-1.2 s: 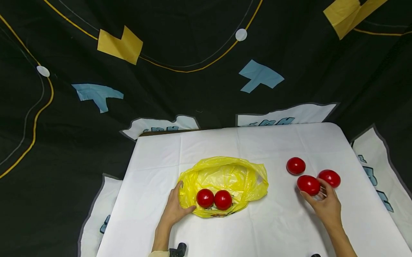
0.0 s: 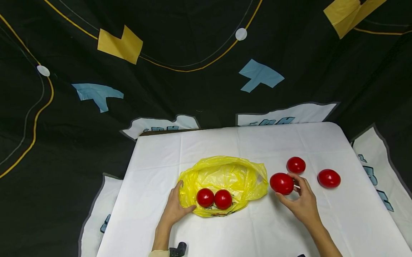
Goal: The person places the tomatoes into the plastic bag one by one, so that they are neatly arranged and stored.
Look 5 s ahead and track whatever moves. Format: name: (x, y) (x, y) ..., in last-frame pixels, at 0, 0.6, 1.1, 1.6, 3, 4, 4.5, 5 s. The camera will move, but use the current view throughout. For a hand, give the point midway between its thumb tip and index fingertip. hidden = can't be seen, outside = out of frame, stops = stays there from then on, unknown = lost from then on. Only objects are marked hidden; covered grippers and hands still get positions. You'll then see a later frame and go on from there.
red tomato: (281, 183) (265, 183) (253, 183) (250, 186) (240, 192) stops
right hand: (277, 183) (260, 182) (248, 182) (244, 185) (235, 192) unknown

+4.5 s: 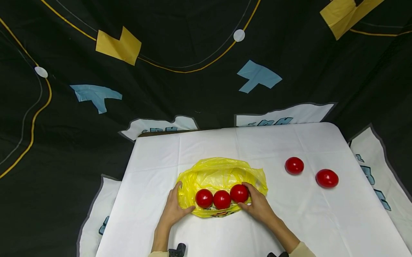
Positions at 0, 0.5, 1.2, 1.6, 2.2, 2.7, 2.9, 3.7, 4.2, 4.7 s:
right hand: (235, 193) (235, 193) (239, 192) (246, 192) (255, 194) (270, 193) (277, 193) (295, 190) (308, 187) (320, 182)

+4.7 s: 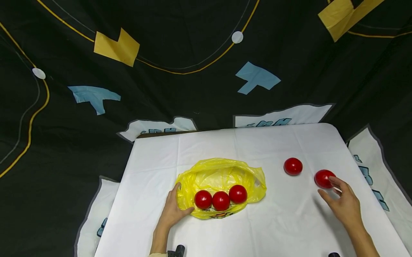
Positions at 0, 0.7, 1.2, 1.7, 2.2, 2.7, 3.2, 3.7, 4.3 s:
red tomato: (325, 179) (325, 179) (326, 179) (326, 179) (326, 179) (326, 179) (322, 182) (312, 181) (299, 182)
right hand: (318, 183) (322, 182) (323, 181) (324, 181) (323, 180) (323, 180) (319, 183) (307, 181) (294, 183)

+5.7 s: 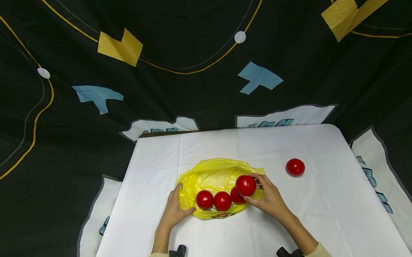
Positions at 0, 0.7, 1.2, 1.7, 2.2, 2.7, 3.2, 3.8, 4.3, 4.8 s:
red tomato: (246, 186) (232, 184) (225, 183) (221, 183) (216, 182) (214, 183) stops
right hand: (241, 186) (228, 184) (221, 183) (217, 182) (213, 181) (210, 181) (209, 183) (209, 183) (210, 182) (215, 177)

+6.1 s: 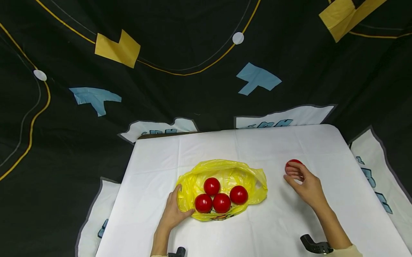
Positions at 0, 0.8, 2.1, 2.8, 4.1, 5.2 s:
red tomato: (294, 167) (294, 167) (295, 168) (293, 167) (297, 171) (265, 174)
right hand: (280, 170) (295, 169) (292, 168) (289, 168) (292, 171) (260, 174)

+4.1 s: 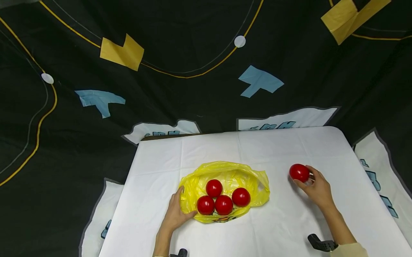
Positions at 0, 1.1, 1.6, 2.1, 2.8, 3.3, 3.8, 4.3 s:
red tomato: (299, 173) (267, 176) (256, 179) (245, 182) (235, 182) (232, 181) stops
right hand: (295, 173) (262, 175) (249, 179) (239, 181) (230, 181) (228, 179) stops

